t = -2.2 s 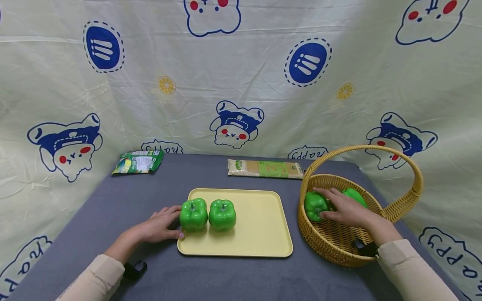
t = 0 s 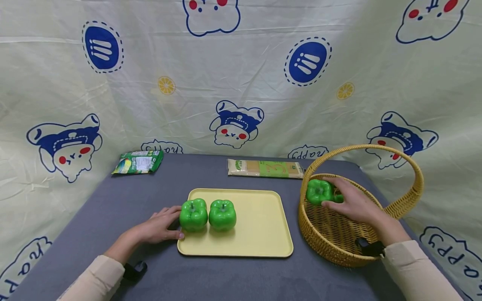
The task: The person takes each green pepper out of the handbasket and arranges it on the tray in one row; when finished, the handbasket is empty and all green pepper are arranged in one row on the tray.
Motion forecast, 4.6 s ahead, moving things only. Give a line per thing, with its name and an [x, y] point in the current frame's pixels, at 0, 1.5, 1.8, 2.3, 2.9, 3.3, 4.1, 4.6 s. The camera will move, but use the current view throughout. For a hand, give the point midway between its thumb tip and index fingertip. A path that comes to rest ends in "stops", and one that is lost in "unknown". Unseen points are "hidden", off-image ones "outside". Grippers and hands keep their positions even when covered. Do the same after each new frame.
green bell pepper: [319, 193] [322, 191] [313, 194] [291, 203] [275, 208] [266, 211] [253, 215] [251, 215]
right hand: [328, 190] [336, 191] [328, 194] [307, 203] [289, 206] [279, 208] [266, 209] [263, 209]

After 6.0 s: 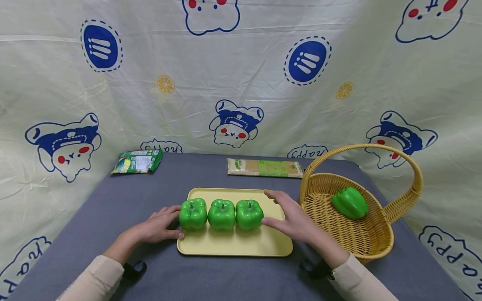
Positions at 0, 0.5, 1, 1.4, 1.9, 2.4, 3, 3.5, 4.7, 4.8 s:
right hand: [271, 204] [287, 198] [305, 191] [316, 185] [326, 179] [331, 176] [338, 178] [341, 182] [349, 192] [348, 192]

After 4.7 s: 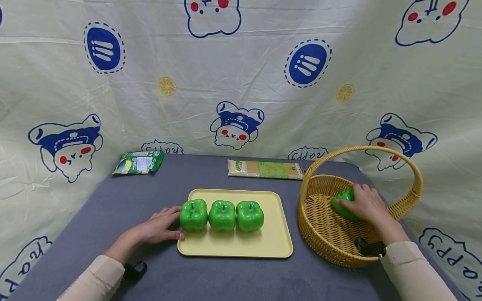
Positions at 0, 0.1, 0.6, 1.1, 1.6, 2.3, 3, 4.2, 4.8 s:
green bell pepper: [347, 205] [347, 205] [344, 205] [342, 205] [341, 205] [337, 195] [335, 188] [319, 198] [298, 206]
right hand: [349, 194] [349, 194] [345, 194] [342, 196] [343, 197] [342, 187] [342, 181] [327, 196] [308, 205]

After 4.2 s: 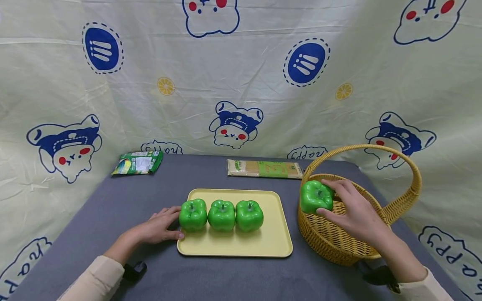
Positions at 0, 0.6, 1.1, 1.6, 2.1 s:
green bell pepper: [317, 197] [295, 205] [285, 210] [278, 212] [276, 212]
right hand: [326, 196] [307, 204] [297, 208] [288, 208] [287, 208]

